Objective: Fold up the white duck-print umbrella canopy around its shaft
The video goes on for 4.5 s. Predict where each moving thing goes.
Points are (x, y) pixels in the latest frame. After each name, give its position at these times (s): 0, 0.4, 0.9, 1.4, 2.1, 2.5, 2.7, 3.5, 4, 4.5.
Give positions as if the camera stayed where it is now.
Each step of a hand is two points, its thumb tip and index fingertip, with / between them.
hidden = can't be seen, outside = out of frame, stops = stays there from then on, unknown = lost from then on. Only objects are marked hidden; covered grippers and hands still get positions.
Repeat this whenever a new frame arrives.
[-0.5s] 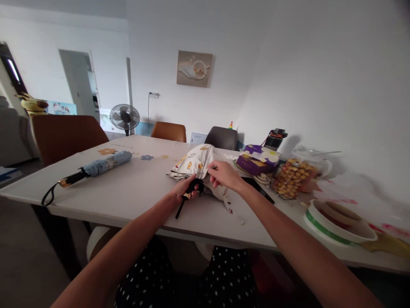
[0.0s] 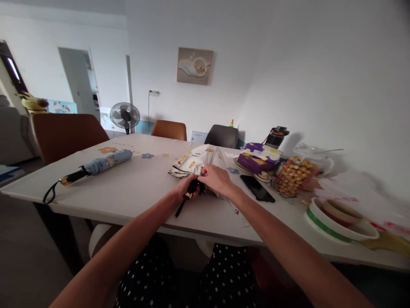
right hand: (200, 176)/(203, 176) (202, 175)/(203, 179) (204, 168)/(204, 174) (199, 179)/(200, 175) (211, 167)/(209, 167) (224, 148)/(222, 148) (228, 126)/(227, 129) (207, 168)/(211, 170) (199, 179)/(205, 179) (226, 139)/(225, 143)

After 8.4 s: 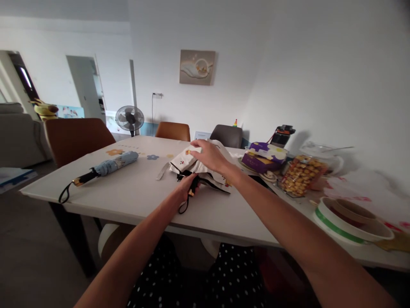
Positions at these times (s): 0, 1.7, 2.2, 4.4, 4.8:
white duck-print umbrella: (199, 166) (199, 164) (201, 166) (210, 161) (213, 165)
left hand: (197, 173)/(197, 180) (190, 164)/(199, 179) (201, 170)/(200, 180) (201, 174)/(204, 182) (209, 176)/(209, 179)

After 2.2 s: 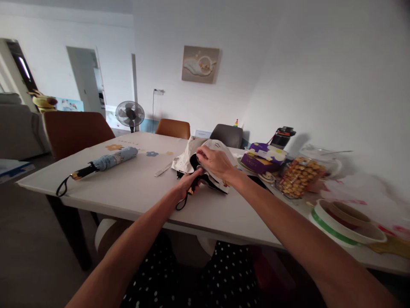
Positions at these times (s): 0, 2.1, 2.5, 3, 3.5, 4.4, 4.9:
white duck-print umbrella: (201, 163) (211, 159) (213, 163) (218, 159) (206, 159) (212, 156) (207, 158)
left hand: (201, 168)/(200, 178) (201, 172)/(203, 180) (209, 175)/(209, 178) (201, 168)/(202, 176) (208, 178)/(205, 186) (214, 172)/(213, 179) (207, 177)/(206, 177)
right hand: (200, 154)/(198, 154) (201, 171)/(199, 178) (206, 172)/(204, 175) (213, 174)/(214, 177) (207, 174)/(207, 182) (209, 179)/(208, 182) (200, 182)/(200, 185)

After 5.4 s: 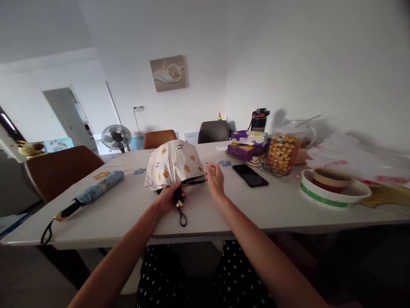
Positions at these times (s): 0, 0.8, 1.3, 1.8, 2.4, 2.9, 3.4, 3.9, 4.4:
left hand: (181, 182)/(181, 187) (185, 184)/(185, 191) (184, 184)/(184, 190) (185, 183)/(185, 190) (171, 174)/(182, 189) (173, 175)/(178, 191) (177, 176)/(179, 190) (176, 176)/(181, 188) (191, 178)/(193, 183)

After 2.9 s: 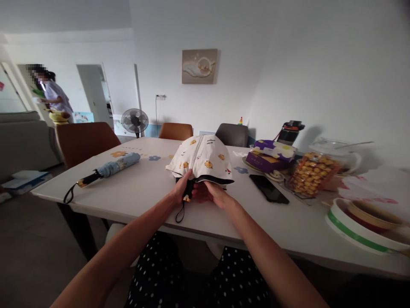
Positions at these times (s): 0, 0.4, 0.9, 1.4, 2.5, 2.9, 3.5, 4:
white duck-print umbrella: (201, 161) (203, 163) (199, 160) (203, 159) (212, 158) (215, 159) (207, 163) (204, 160)
left hand: (193, 170)/(194, 187) (196, 172)/(195, 185) (195, 172)/(198, 184) (210, 177)/(211, 182) (208, 182)/(207, 183) (208, 185)/(208, 186) (212, 186)/(213, 183) (206, 175)/(211, 177)
right hand: (200, 178)/(195, 186) (200, 178)/(197, 183) (200, 181)/(200, 183) (207, 173)/(203, 175) (212, 171)/(211, 176) (210, 171)/(208, 176) (212, 170)/(207, 182) (201, 182)/(205, 175)

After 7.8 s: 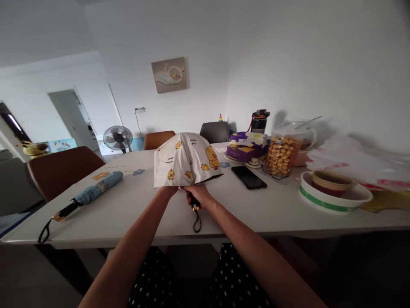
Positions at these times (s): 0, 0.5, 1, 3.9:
white duck-print umbrella: (186, 163) (186, 168) (189, 166) (205, 154)
right hand: (181, 187)/(188, 192) (181, 188)/(182, 191) (185, 187)/(184, 187) (200, 174)/(204, 175)

